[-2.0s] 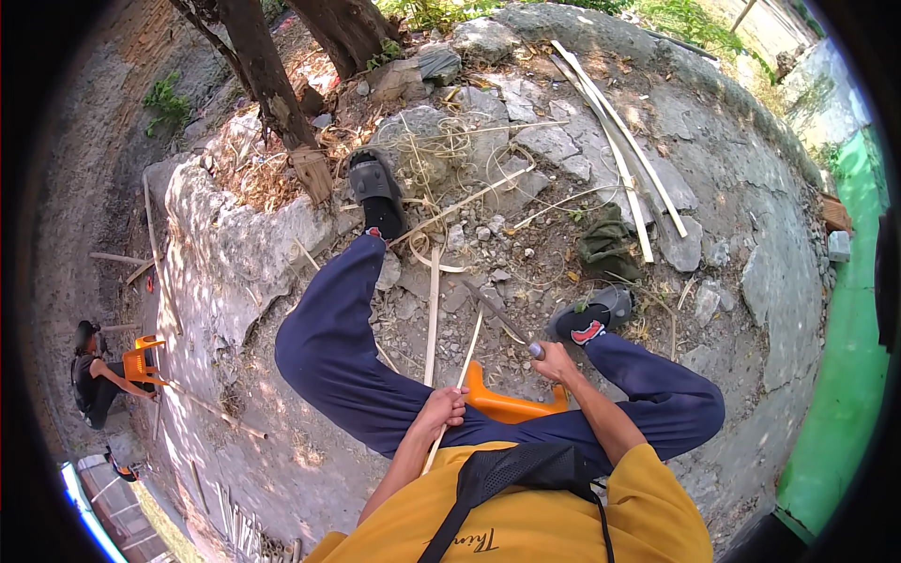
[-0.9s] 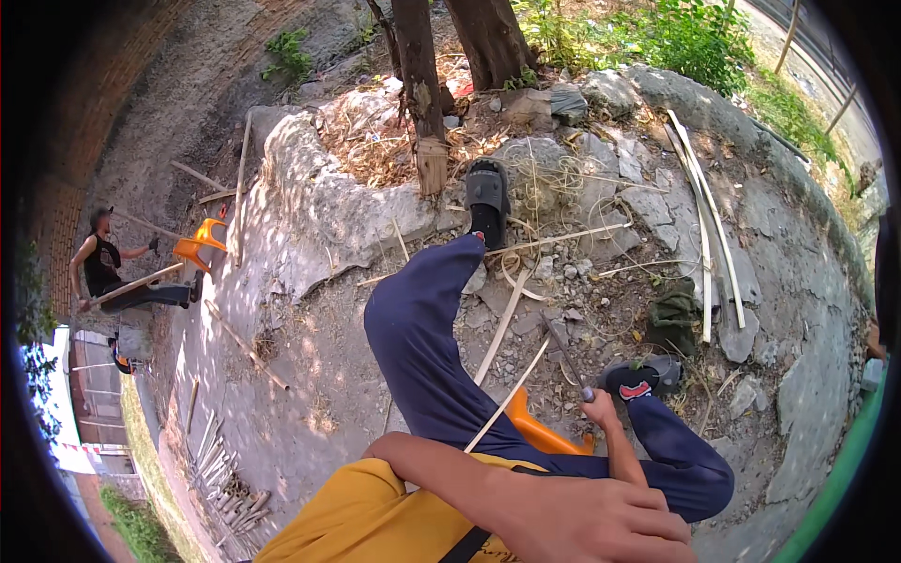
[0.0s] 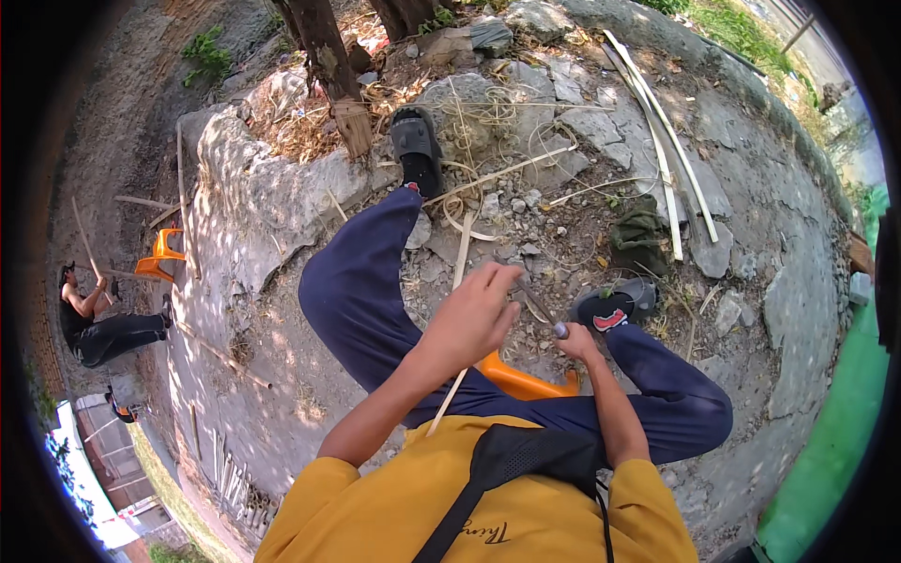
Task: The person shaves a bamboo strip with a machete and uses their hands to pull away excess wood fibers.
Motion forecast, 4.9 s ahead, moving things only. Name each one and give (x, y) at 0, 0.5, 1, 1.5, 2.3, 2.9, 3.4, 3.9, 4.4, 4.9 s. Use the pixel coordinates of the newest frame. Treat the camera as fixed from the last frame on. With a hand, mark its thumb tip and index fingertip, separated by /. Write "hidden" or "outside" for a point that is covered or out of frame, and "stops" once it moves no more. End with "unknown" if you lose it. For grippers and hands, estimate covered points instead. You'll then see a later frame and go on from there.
machete with wooden handle: (538, 305) (555, 280) (688, 215) (608, 273) (552, 281) stops
long thin bamboo strip: (462, 377) (478, 340) (490, 217) (678, 273) (568, 144) (801, 93) (649, 87) (584, 84) (573, 59) (551, 68)
left hand: (514, 318)/(518, 287) (483, 321)/(480, 319) (453, 236)/(468, 220) (569, 214)/(606, 213) (575, 193)/(608, 188) (556, 176)/(567, 129) (567, 184)/(563, 143) (592, 162)/(616, 157) (588, 157)/(607, 138) (580, 145)/(595, 127)
right hand: (558, 340)/(561, 332) (567, 317)/(573, 314) (640, 267)/(643, 262) (591, 292)/(596, 297) (646, 256)/(596, 264) (747, 283)/(725, 258) (658, 211)/(638, 221) (606, 221)/(585, 204) (595, 234)/(573, 224) (583, 247)/(583, 227)

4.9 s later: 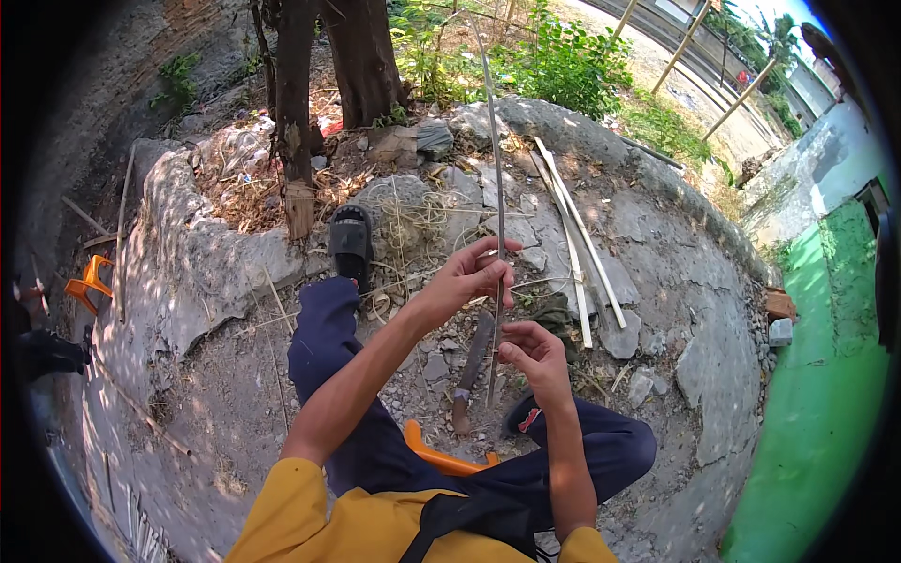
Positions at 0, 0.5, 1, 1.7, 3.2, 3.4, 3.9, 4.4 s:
long thin bamboo strip: (500, 211) (500, 195) (518, 193) (523, 207) (548, 190) (548, 190) (555, 190) (559, 190)
left hand: (507, 260)/(520, 244) (507, 260)/(507, 246) (516, 275)/(516, 258) (514, 279)/(521, 263) (520, 301)/(526, 277) (519, 300)/(524, 279) (519, 303)/(523, 285) (519, 306)/(523, 287)
right hand: (504, 342)/(503, 325) (552, 328)/(559, 322) (502, 336)/(502, 325) (493, 341)/(499, 333) (488, 344)/(493, 338) stops

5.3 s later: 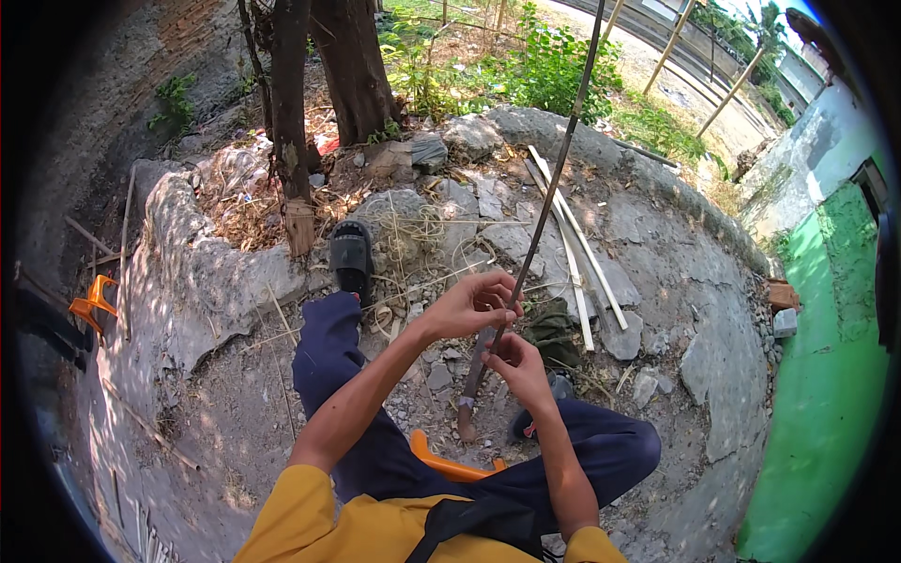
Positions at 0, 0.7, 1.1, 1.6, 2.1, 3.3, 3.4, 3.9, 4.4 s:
long thin bamboo strip: (550, 194) (550, 196) (543, 204) (546, 197) (561, 163) (511, 139) (512, 138) (517, 140) (499, 189)
right hand: (484, 351)/(490, 347) (483, 353)/(489, 351) (480, 355)/(486, 352) (477, 356)/(487, 354) (479, 354)/(489, 352) (473, 358)/(480, 353) (473, 357)/(479, 352) (472, 363)/(474, 358) (505, 335)/(492, 348)

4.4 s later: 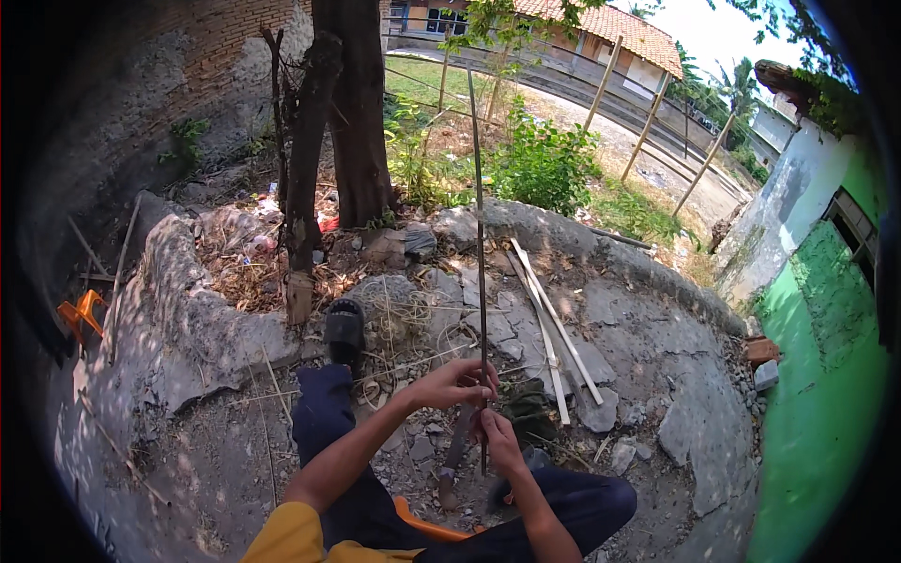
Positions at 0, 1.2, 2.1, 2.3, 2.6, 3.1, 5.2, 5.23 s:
long thin bamboo strip: (481, 281) (714, 318) (715, 360) (642, 313) (578, 331) (521, 342) (486, 335) (505, 323)
left hand: (490, 386)/(496, 378) (475, 419)/(454, 400) (472, 417)/(452, 400) (472, 417)/(452, 401) (470, 415)/(452, 398) (464, 417)/(450, 397) (492, 362)/(499, 349) (501, 358)/(509, 344)
right hand: (484, 408)/(473, 420) (635, 393)/(611, 407) (649, 382)/(623, 388) (636, 377)/(610, 386) (590, 373)/(573, 383) (524, 400)/(510, 406) (484, 430)/(482, 434) (485, 441)/(487, 445)

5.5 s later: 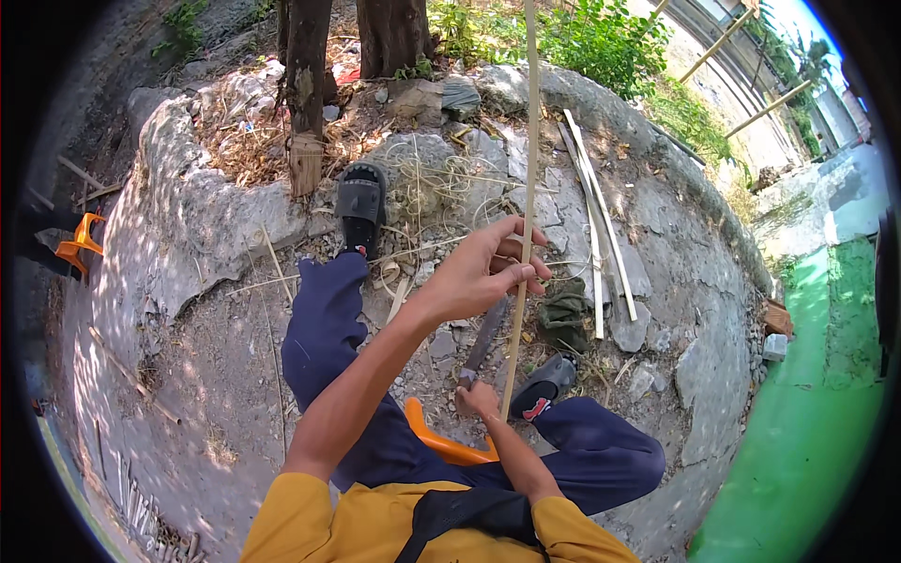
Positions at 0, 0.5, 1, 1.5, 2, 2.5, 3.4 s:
machete with wooden handle: (479, 352) (481, 352) (487, 343) (543, 352) (578, 384) (556, 384) (609, 397)
long thin bamboo strip: (531, 190) (528, 195) (564, 202) (535, 238) (465, 223) (299, 292) (416, 433)
left hand: (533, 263)/(544, 242) (539, 265)/(541, 242) (549, 263)/(551, 243) (524, 287)/(524, 269) (490, 336)/(487, 315) (440, 393)/(418, 363) (409, 427)/(423, 416)
right hand: (457, 386)/(473, 386) (457, 382)/(475, 382) (462, 373)/(479, 372) (527, 360)/(519, 365) (525, 410)/(532, 395) (510, 409)/(511, 397) (563, 390)/(573, 382)

